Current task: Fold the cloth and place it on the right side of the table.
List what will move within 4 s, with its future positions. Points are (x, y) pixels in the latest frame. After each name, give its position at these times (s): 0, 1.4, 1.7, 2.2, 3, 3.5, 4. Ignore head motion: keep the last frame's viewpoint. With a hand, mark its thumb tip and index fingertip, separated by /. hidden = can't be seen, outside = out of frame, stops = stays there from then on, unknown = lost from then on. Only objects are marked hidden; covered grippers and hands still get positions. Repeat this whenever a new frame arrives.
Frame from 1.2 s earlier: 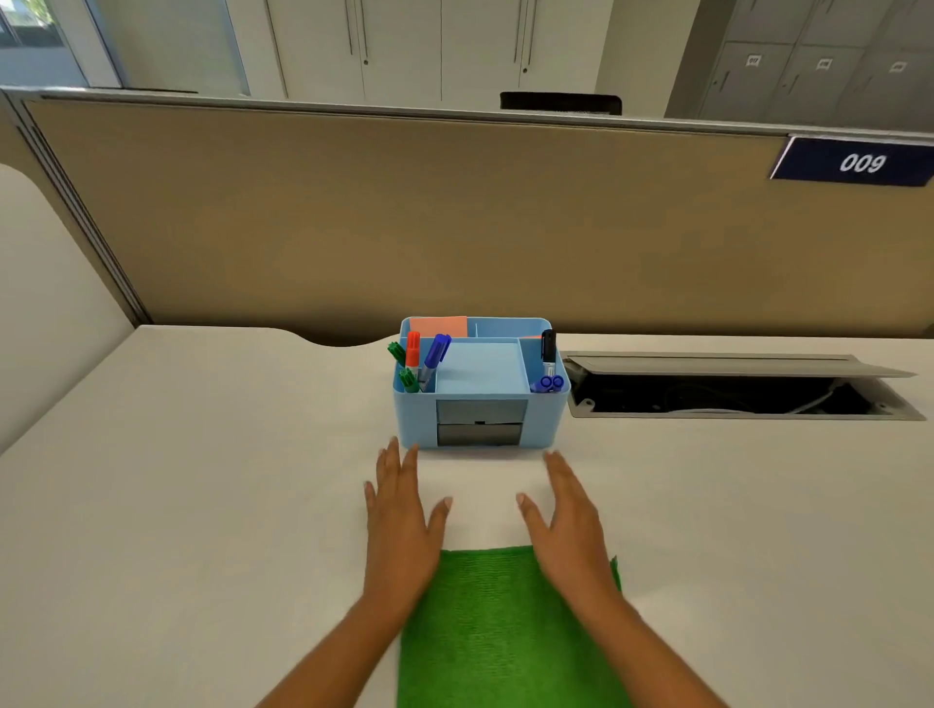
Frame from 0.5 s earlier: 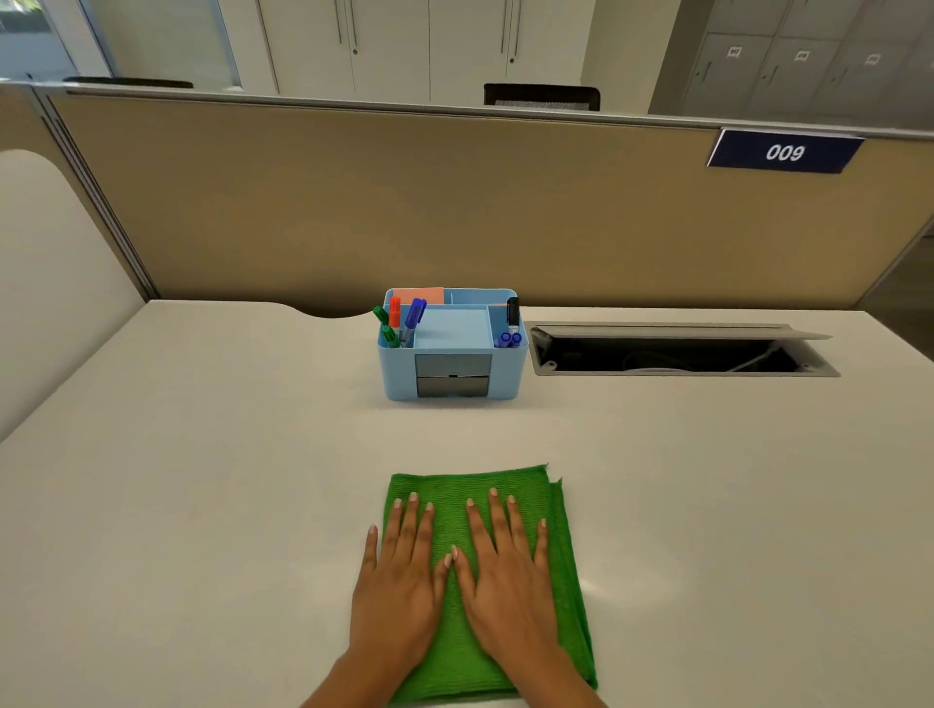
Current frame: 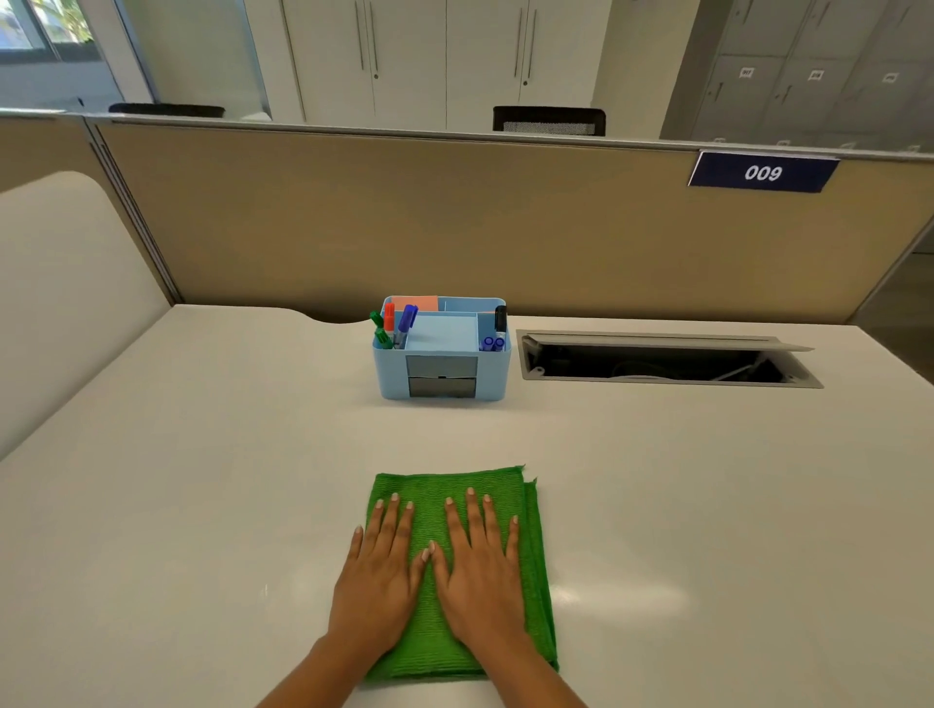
folded green cloth: (454, 568) (438, 573) (466, 547) (678, 508) (833, 437) (833, 445) (833, 445)
left hand: (422, 542)/(405, 492) (381, 537)/(372, 510) (408, 510)/(397, 482) (641, 473)/(622, 444) (786, 410)/(769, 388) (807, 415)/(787, 390) (815, 435)/(778, 403)
right hand: (433, 534)/(451, 486) (504, 535)/(503, 496) (540, 515)/(532, 478) (774, 483)/(757, 452) (898, 417)/(883, 394) (858, 418)/(847, 400) (822, 430)/(822, 404)

